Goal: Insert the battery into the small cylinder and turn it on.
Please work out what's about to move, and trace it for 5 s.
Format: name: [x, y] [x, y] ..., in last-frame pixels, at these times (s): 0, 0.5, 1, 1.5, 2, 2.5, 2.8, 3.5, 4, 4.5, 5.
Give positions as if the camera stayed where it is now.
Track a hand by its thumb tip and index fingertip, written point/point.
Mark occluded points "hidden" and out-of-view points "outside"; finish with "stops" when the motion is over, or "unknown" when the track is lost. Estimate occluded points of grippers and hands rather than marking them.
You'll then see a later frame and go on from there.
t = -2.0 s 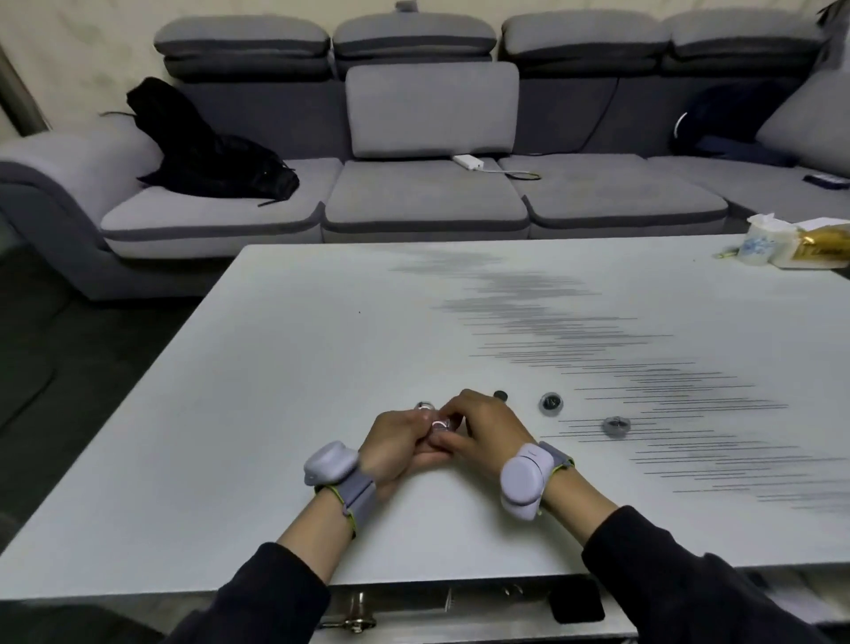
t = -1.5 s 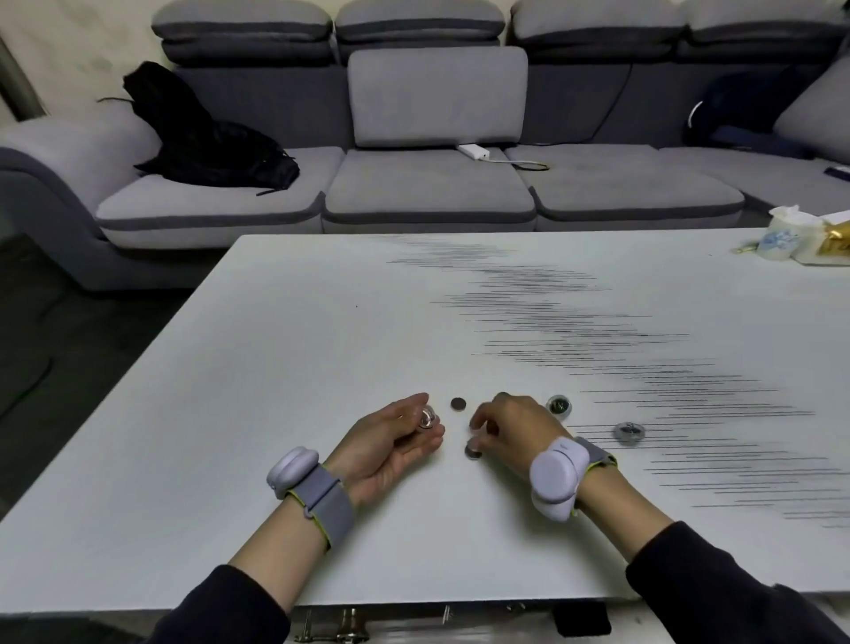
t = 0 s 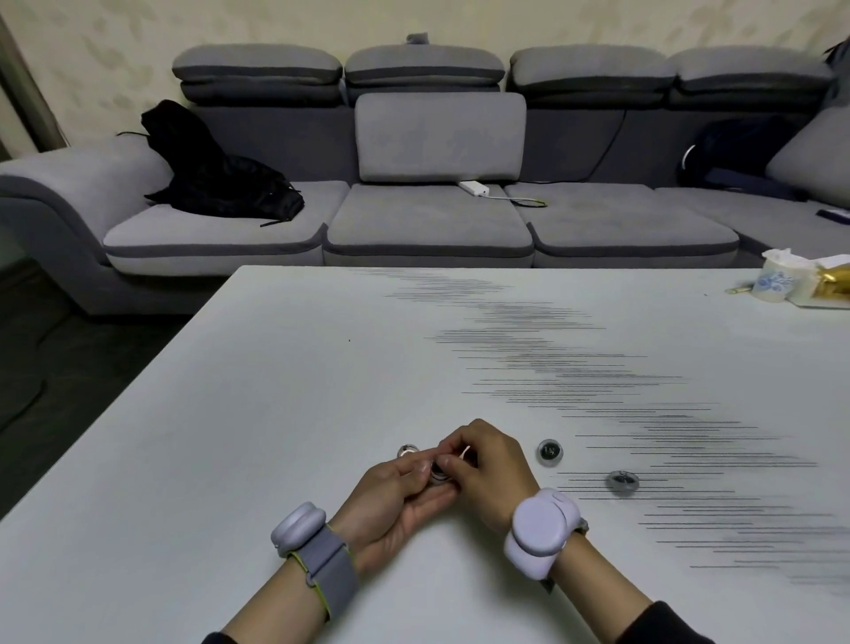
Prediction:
small silver cylinder base: [438, 471] [443, 464] [448, 465] [452, 461] [474, 460] [484, 449] [478, 446] [451, 453] [456, 447] stops
clear LED candle top: [622, 482] [622, 482] [622, 482] [622, 482] [622, 482] [552, 433] [482, 432] [459, 451] [463, 446] stops
button cell battery: hidden hidden hidden [452, 458] [474, 459] [485, 448] hidden hidden hidden hidden hidden
left hand: [433, 466]/[458, 455] [431, 463]/[454, 453] [438, 463]/[458, 452] [445, 458]/[462, 446] [464, 462]/[476, 452] [475, 448]/[490, 445] [468, 436]/[486, 439] [448, 438]/[465, 454] [451, 442]/[466, 447] [454, 437]/[473, 453] [459, 439]/[475, 455]
right hand: [440, 458]/[436, 455] [498, 494]/[507, 479] [490, 459]/[491, 464] [453, 448]/[450, 450] [618, 452]/[644, 475] [546, 430]/[564, 439] [477, 433]/[490, 431] [449, 472]/[445, 438] [453, 465]/[450, 436] stops

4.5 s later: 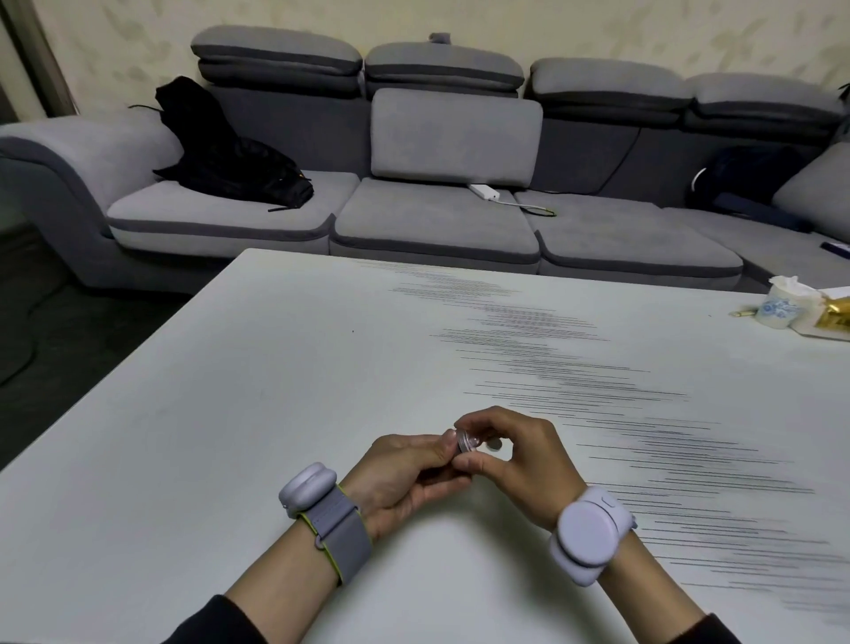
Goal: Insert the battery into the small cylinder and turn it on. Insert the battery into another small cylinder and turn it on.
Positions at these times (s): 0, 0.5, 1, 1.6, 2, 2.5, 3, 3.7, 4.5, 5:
small silver cylinder base: [461, 442] [464, 444] [491, 434] [589, 461] [642, 476] stops
small silver cylinder base: [407, 447] [407, 447] [407, 447] [407, 447] [407, 447] [385, 436] [377, 436] [384, 441] [420, 446] [419, 447]
clear LED candle top: [469, 441] [472, 443] [501, 433] [646, 443] [644, 470] stops
button cell battery: [446, 442] [446, 442] [446, 442] [446, 442] [446, 442] [446, 442] [446, 442] [435, 442] [423, 443] [423, 443]
left hand: [459, 435]/[477, 452] [464, 437]/[479, 455] [469, 426]/[485, 452] [364, 420]/[391, 432] [362, 447]/[376, 453] [365, 434]/[386, 449] [370, 428]/[389, 433] [381, 437]/[399, 437] [410, 445]/[434, 438] [409, 449]/[434, 441]
right hand: [456, 461]/[455, 434] [460, 458]/[457, 432] [480, 452]/[485, 429] [609, 460]/[624, 444] [410, 447]/[416, 414] [380, 443]/[383, 412] [424, 406]/[424, 392] [433, 439]/[434, 443] [438, 417]/[436, 414] [488, 441]/[496, 440]

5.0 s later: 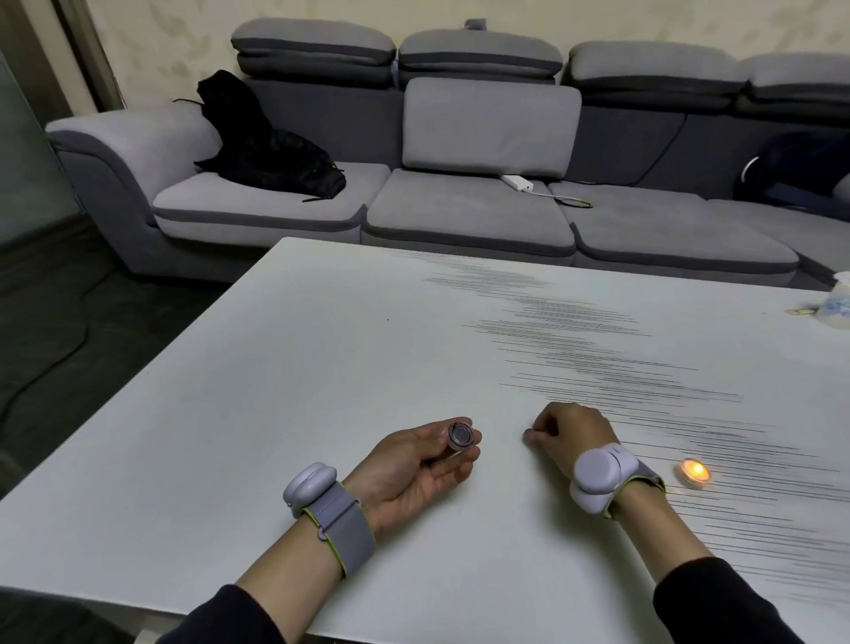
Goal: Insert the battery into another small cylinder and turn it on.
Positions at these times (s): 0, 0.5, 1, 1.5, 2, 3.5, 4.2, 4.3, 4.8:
small silver cylinder base: [460, 436] [459, 434] [475, 438] [476, 443] [494, 446] [494, 440] [499, 429] [496, 433] [491, 434]
clear LED candle top: [591, 455] [591, 455] [591, 455] [591, 455] [525, 428] [502, 437] [508, 430] [505, 433] [501, 433]
button cell battery: hidden [507, 424] [476, 433] [477, 440] [495, 444] hidden hidden hidden hidden
left hand: [449, 437]/[475, 430] [449, 435]/[473, 430] [468, 436]/[493, 430] [468, 441]/[492, 439] [489, 440]/[508, 444] [492, 436]/[504, 447] [493, 437]/[505, 433] [492, 436]/[504, 435] [491, 442]/[498, 430]
right hand: [526, 434]/[535, 433] [503, 413]/[503, 414] [474, 425]/[473, 423] [596, 446]/[604, 454] [520, 434]/[536, 434] [491, 458]/[494, 430] [483, 451]/[488, 410] [489, 457]/[484, 410] [485, 445]/[485, 424]

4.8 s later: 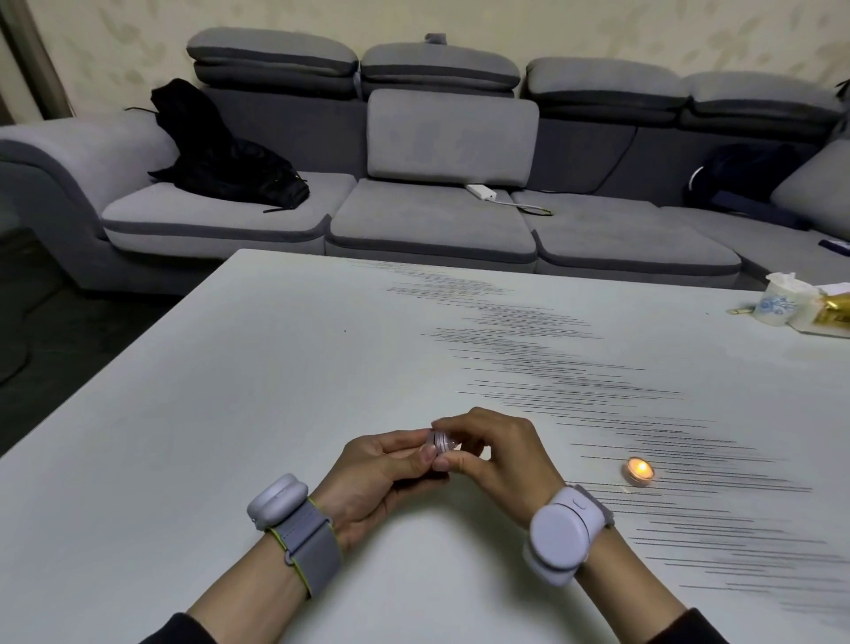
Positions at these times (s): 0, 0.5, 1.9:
small silver cylinder base: [437, 444] [444, 449] [578, 453]
clear LED candle top: [445, 442] [452, 449] [581, 446]
left hand: [437, 452]/[446, 440] [440, 454]/[452, 451] [515, 447]/[523, 465]
right hand: [430, 456]/[431, 434] [433, 466]/[429, 434] [571, 452]/[573, 433]

